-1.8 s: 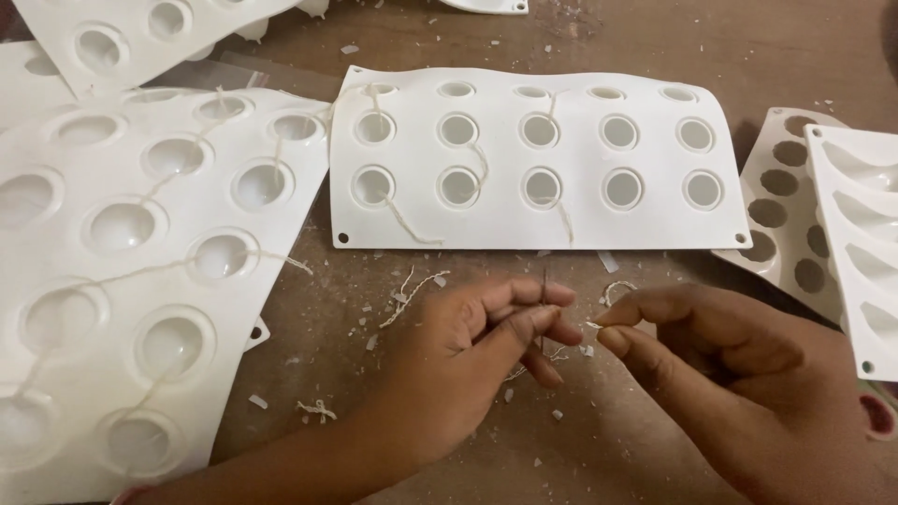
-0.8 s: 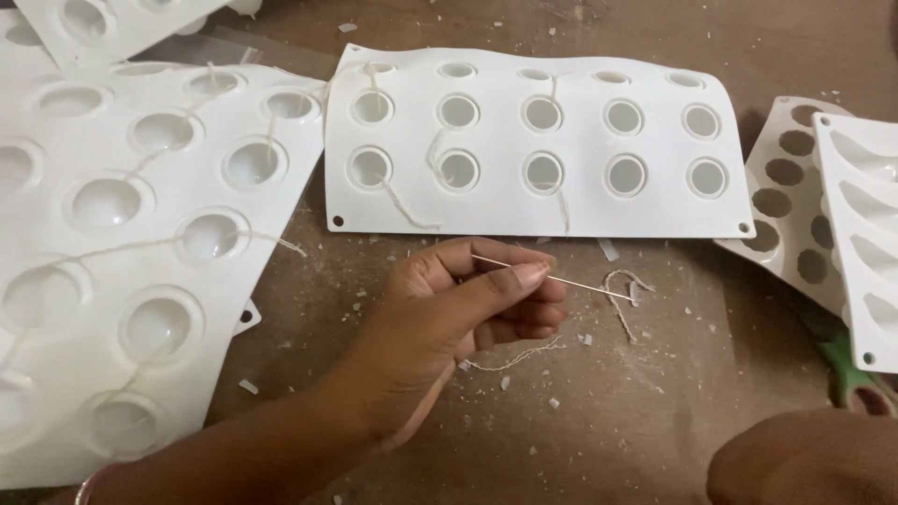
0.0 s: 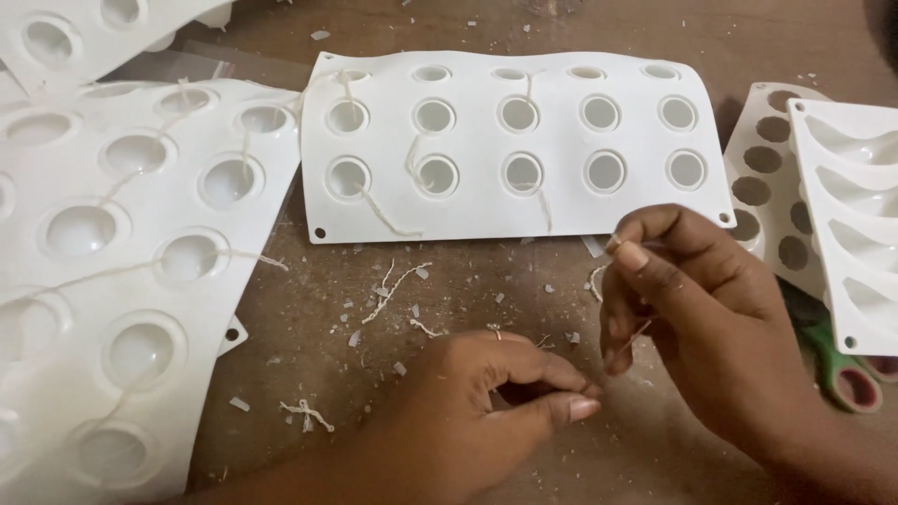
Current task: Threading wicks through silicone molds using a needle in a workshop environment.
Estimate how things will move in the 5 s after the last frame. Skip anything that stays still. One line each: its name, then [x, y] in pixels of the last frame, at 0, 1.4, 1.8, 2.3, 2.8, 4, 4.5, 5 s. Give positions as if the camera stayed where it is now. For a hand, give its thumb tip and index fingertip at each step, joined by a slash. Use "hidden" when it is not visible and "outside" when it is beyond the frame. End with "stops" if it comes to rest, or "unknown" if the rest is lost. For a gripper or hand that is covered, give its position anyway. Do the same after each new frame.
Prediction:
metal needle: [612, 359] [574, 301] [568, 306] [559, 314] [509, 296] [571, 307] [582, 309] [582, 314]
white cotton wick: [613, 245] [601, 254] [597, 251] [592, 276] [581, 284] [600, 284] stops
left hand: [583, 419]/[588, 409] [559, 363]/[556, 317] [557, 355]/[562, 350] [552, 354]/[552, 351] [517, 304]/[510, 296] [557, 367]/[568, 358] [555, 369]/[572, 354] [560, 375]/[571, 362]
right hand: [629, 255]/[608, 263] [617, 272]/[615, 260] [611, 277]/[613, 258] [616, 286]/[610, 276] [601, 296]/[590, 293] [614, 304]/[608, 299] stops

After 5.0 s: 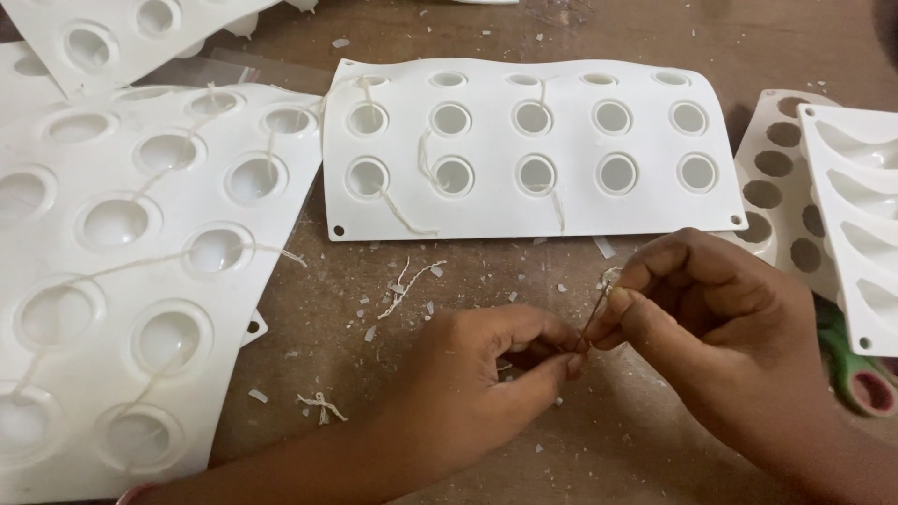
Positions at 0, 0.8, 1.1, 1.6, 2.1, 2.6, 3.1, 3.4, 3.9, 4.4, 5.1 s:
metal needle: [592, 314] [584, 312] [578, 323] [568, 343] [557, 362] [559, 360] [552, 345] [556, 348] [574, 325] [592, 312] [580, 326]
white cotton wick: [606, 286] [598, 278] [577, 293] [573, 297] [568, 302] [574, 304] [561, 305] [551, 295] [581, 263] [599, 266] [595, 260]
left hand: [571, 373]/[581, 361] [572, 367]/[572, 346] [569, 334]/[570, 277] [564, 337]/[573, 299] [551, 307]/[546, 296] [557, 324]/[564, 290] [549, 309]/[545, 284] [533, 286]/[529, 269] [513, 284]/[492, 211] [531, 313]/[575, 260] [573, 330]/[598, 335]
right hand: [620, 307]/[618, 300] [613, 301]/[597, 294] [603, 312]/[583, 305] [591, 332]/[569, 315] [590, 324]/[570, 313] [590, 323]/[567, 312] [602, 298]/[571, 306] [565, 329]/[547, 328] [586, 312]/[556, 311] [606, 289]/[570, 301] [607, 276]/[566, 281]

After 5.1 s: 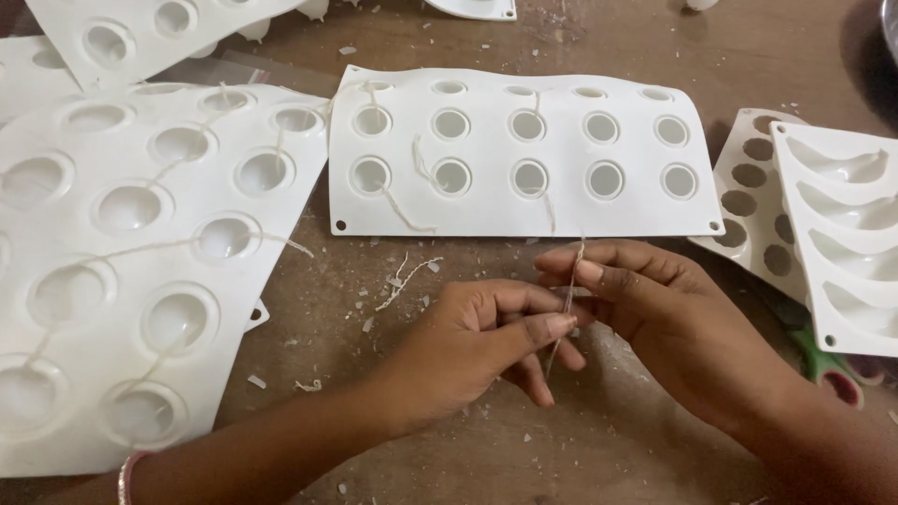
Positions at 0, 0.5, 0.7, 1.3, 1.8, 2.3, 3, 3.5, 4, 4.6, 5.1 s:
white silicone mold with round cavities: [526, 153] [526, 153] [526, 153] [526, 153] [526, 153] [526, 153] [526, 153] [526, 153] [524, 156] [515, 194] [551, 251]
metal needle: [564, 316] [562, 291] [566, 290] [555, 271] [567, 281] [572, 303] hidden hidden [625, 134] [657, 145] [600, 122]
white cotton wick: [579, 255] [570, 245] [578, 249] [564, 240] [580, 263] [584, 276] [561, 262] [593, 253] [619, 246] hidden hidden
left hand: [557, 317]/[581, 325] [548, 316]/[560, 313] [551, 318]/[565, 317] [543, 313]/[556, 313] [547, 321]/[557, 317] [551, 335]/[557, 334] [531, 316]/[521, 325] [518, 288]/[518, 291] [507, 250]/[521, 200] [525, 269]/[542, 220] [484, 163]/[461, 132]
right hand: [590, 270]/[553, 275] [577, 296]/[561, 288] [579, 292]/[563, 284] [592, 263]/[600, 251] [646, 242]/[624, 227] [596, 267]/[586, 274] [551, 333]/[530, 287] [579, 301]/[559, 270] [634, 176]/[625, 169] [656, 192]/[649, 179] [623, 148]/[615, 137]

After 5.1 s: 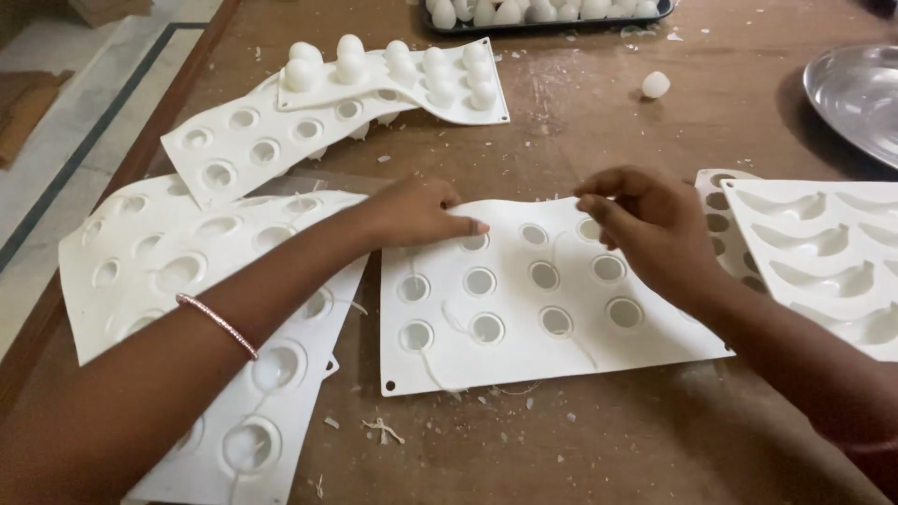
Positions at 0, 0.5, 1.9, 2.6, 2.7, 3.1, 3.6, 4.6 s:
white silicone mold with round cavities: [547, 292] [536, 303] [549, 268] [528, 245] [530, 250] [537, 266] [534, 252] [561, 264]
metal needle: [562, 183] [504, 165] [532, 198] [515, 200] [515, 199] [514, 201] [514, 206] hidden
left hand: [482, 225]/[462, 203] [468, 227]/[457, 210] [485, 273]/[494, 277] [464, 224]/[478, 247] [466, 232]/[482, 255] [467, 250]/[487, 269] [483, 257]/[486, 264] [476, 224]/[479, 211]
right hand: [589, 203]/[583, 195] [530, 194]/[527, 185] [573, 199]/[562, 203] [560, 205]/[546, 200] [558, 206]/[542, 199] [558, 207]/[542, 200] [555, 211]/[536, 199] [525, 234]/[510, 236]

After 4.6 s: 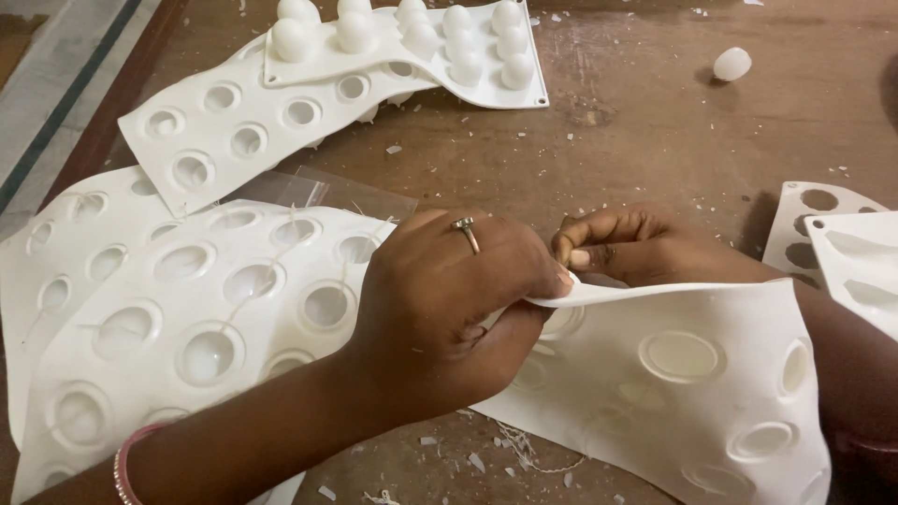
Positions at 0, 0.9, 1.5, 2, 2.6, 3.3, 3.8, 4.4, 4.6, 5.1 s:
white silicone mold with round cavities: [666, 382] [665, 398] [648, 414] [565, 354] [590, 398] [590, 398] [583, 399] [565, 392] [568, 377] [574, 364]
metal needle: hidden hidden [551, 326] [551, 326] [496, 326] [504, 334] [506, 331] [529, 336] [527, 333] [542, 315]
left hand: [530, 294]/[541, 291] [563, 315]/[551, 300] [558, 308]/[545, 289] [528, 229]/[507, 221] [496, 286]/[485, 280] [488, 290]/[482, 286] [493, 292]/[510, 314] [508, 416]/[495, 295] [497, 414]/[511, 308] [505, 388]/[512, 314]
right hand: [580, 265]/[560, 268] [578, 298]/[551, 305] [610, 228]/[571, 207] [610, 318]/[603, 274] [518, 351]/[510, 326] [521, 336]/[521, 319] [544, 317]/[527, 303] [570, 302]/[555, 292] [572, 304]/[564, 288] [583, 303]/[575, 293]

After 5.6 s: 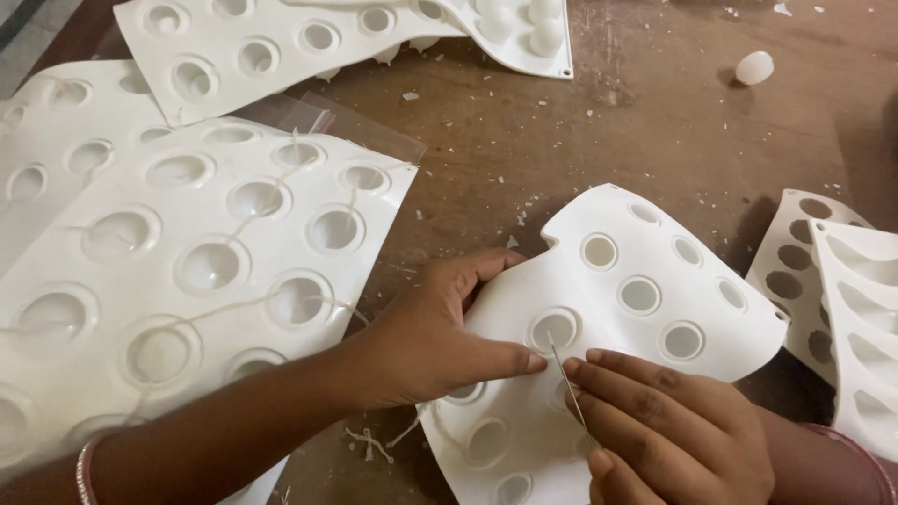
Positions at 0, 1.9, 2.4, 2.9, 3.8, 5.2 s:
white silicone mold with round cavities: [596, 337] [653, 348] [708, 391] [702, 406] [611, 378] [561, 405]
metal needle: [568, 386] hidden hidden hidden [664, 498] outside
left hand: [542, 365]/[547, 295] [679, 503]/[691, 468] outside [681, 503]/[735, 465] [538, 374]/[582, 355] [498, 369]/[508, 350]

